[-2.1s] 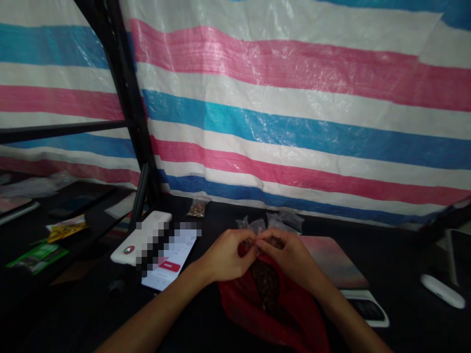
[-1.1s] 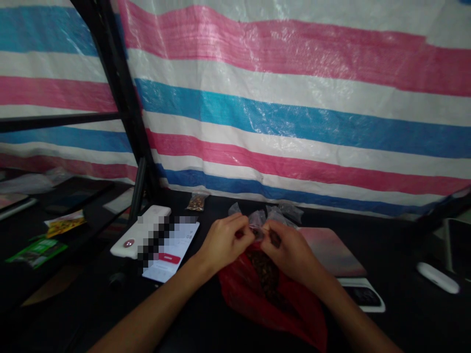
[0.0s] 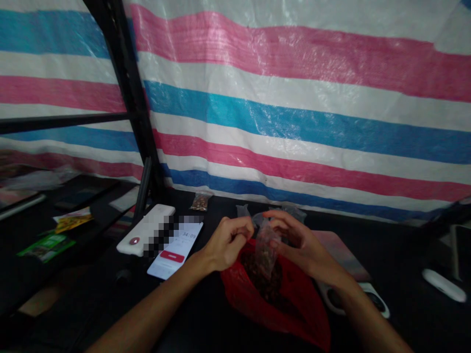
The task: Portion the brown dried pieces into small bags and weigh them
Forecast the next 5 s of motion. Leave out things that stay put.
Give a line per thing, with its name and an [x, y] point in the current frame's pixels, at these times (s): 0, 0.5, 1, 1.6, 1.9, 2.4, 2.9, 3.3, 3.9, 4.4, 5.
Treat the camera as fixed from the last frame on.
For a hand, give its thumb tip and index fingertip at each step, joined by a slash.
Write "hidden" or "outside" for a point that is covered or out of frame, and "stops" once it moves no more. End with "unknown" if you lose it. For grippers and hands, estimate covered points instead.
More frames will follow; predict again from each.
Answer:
small clear zip bag: [266, 245] [267, 240] [255, 216] [258, 209] stops
small clear zip bag: [200, 201] [200, 201] [200, 201] [200, 201] [210, 204] [232, 208] [264, 221] [263, 233] [264, 232] [271, 232] [271, 243]
left hand: [246, 237]/[243, 243] [267, 265]/[266, 234] [263, 230]/[257, 213] [226, 209]/[219, 199] [219, 211]/[215, 206] [224, 215]/[230, 206] [256, 227]/[258, 223] [266, 229]/[262, 238] [255, 236]/[248, 240] [255, 248]/[258, 255] [276, 272]/[274, 246]
right hand: [267, 241]/[262, 218] [269, 239]/[266, 214] [279, 220]/[277, 206] [282, 218]/[275, 213] [281, 219]/[273, 216] [277, 222]/[268, 220] [270, 223]/[267, 227] [264, 235]/[261, 238] [272, 232]/[273, 239] [276, 220]/[273, 211] [275, 233]/[268, 220]

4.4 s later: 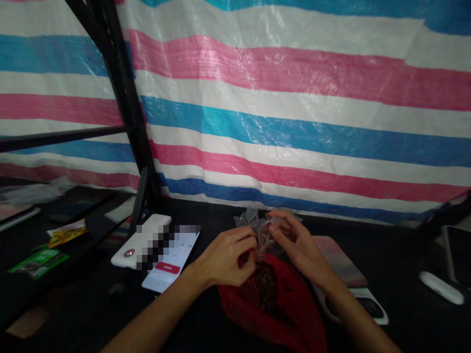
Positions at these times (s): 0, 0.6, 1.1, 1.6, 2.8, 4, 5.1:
small clear zip bag: [263, 238] [264, 249] [263, 246] [239, 215] [216, 219] stops
small clear zip bag: hidden hidden hidden hidden hidden [229, 218] [244, 238]
left hand: [250, 255]/[253, 262] [271, 278]/[269, 252] [270, 265]/[267, 259] [241, 220]/[231, 226] [240, 266]/[260, 252] [244, 210]/[241, 214] [257, 252]/[247, 249]
right hand: [269, 225]/[267, 216] [268, 239]/[262, 225] [271, 236]/[264, 226] [277, 222]/[274, 220] [294, 251]/[283, 254] [274, 240]/[268, 240] [291, 309]/[273, 290]

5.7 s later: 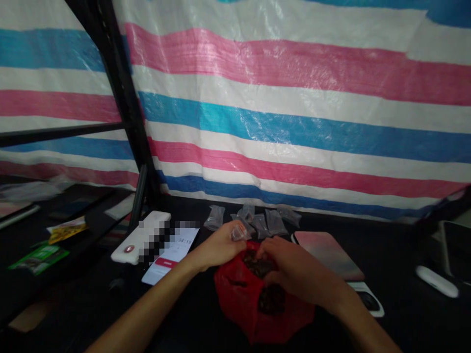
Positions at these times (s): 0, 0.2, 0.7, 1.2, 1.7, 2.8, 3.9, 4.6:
small clear zip bag: [238, 232] [235, 229] [235, 232] [240, 240] [237, 230] [249, 244] [245, 240] [240, 233]
small clear plastic scoop cup: hidden hidden hidden hidden hidden [265, 243] [259, 236] [270, 253]
left hand: [248, 247]/[250, 241] [241, 242]/[243, 235] [247, 248]/[247, 240] [253, 259]/[256, 242] [252, 241]/[244, 234] [252, 251]/[256, 241] [262, 246]/[254, 245] [250, 240]/[244, 238]
right hand: [273, 276]/[262, 267] [277, 269]/[262, 263] [281, 264]/[269, 259] [276, 265]/[269, 260] [271, 265]/[262, 255] [260, 250]/[255, 238] [265, 240]/[257, 230] [281, 257]/[270, 252]

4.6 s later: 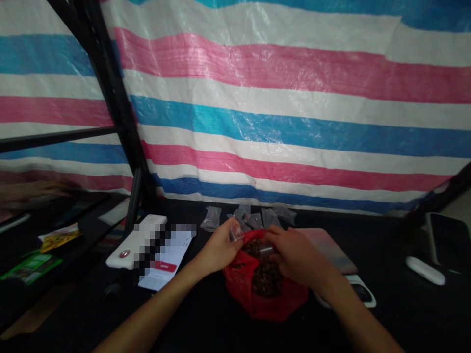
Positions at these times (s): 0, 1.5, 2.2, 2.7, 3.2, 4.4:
small clear plastic scoop cup: [266, 251] [251, 235] [263, 247] [259, 240] [254, 232] [275, 229]
left hand: [246, 239]/[240, 237] [254, 242]/[251, 238] [240, 248]/[241, 240] [245, 245]/[241, 239] [246, 238]/[246, 239] [239, 233]/[239, 232]
right hand: [277, 255]/[266, 250] [260, 238]/[241, 231] [278, 255]/[262, 248] [268, 260]/[257, 253] [259, 239]/[249, 226] [282, 236]/[267, 225]

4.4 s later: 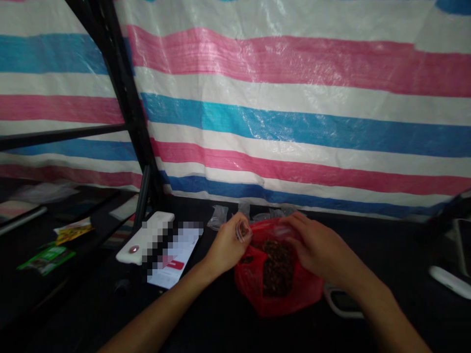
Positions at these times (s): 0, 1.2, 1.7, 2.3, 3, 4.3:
red plastic bag of dried pieces: [278, 269] [277, 273] [275, 275] [277, 279] stops
small clear zip bag: [242, 231] [244, 237] [244, 238] [238, 234] [247, 240] [241, 236]
small clear plastic scoop cup: [284, 231] [281, 249] [278, 248] [275, 247] [258, 235] [279, 250]
left hand: [247, 234]/[246, 233] [251, 245]/[250, 242] [253, 248]/[252, 243] [256, 238]/[251, 235] [263, 245]/[259, 237] [249, 235]/[245, 234]
right hand: [292, 239]/[276, 227] [292, 254]/[278, 248] [281, 254]/[269, 247] [275, 250]/[265, 244] [266, 238]/[250, 228] [285, 256]/[273, 248]

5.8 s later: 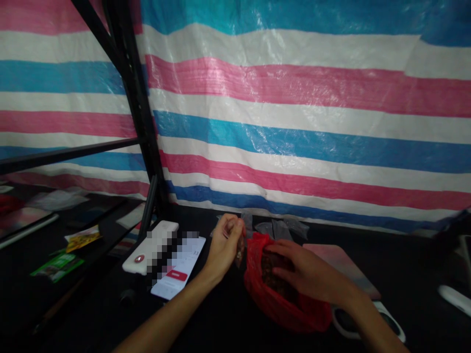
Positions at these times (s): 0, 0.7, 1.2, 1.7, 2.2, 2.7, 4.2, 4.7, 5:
small clear zip bag: [237, 241] [256, 267] [330, 222] [353, 269] [350, 271] [350, 271] [293, 273] [297, 276] [307, 271]
left hand: [244, 217]/[241, 226] [279, 291]/[270, 244] [260, 272]/[264, 252] [253, 255]/[256, 242] [246, 246]/[251, 235] [244, 237]/[251, 236] [262, 265]/[265, 251] stops
right hand: [276, 265]/[263, 255] [248, 270]/[247, 257] [332, 228]/[319, 212] [346, 275]/[338, 257] [401, 271]/[384, 265] [394, 274]/[377, 272] [288, 276]/[282, 272] [290, 277]/[279, 265] [297, 270]/[293, 255]

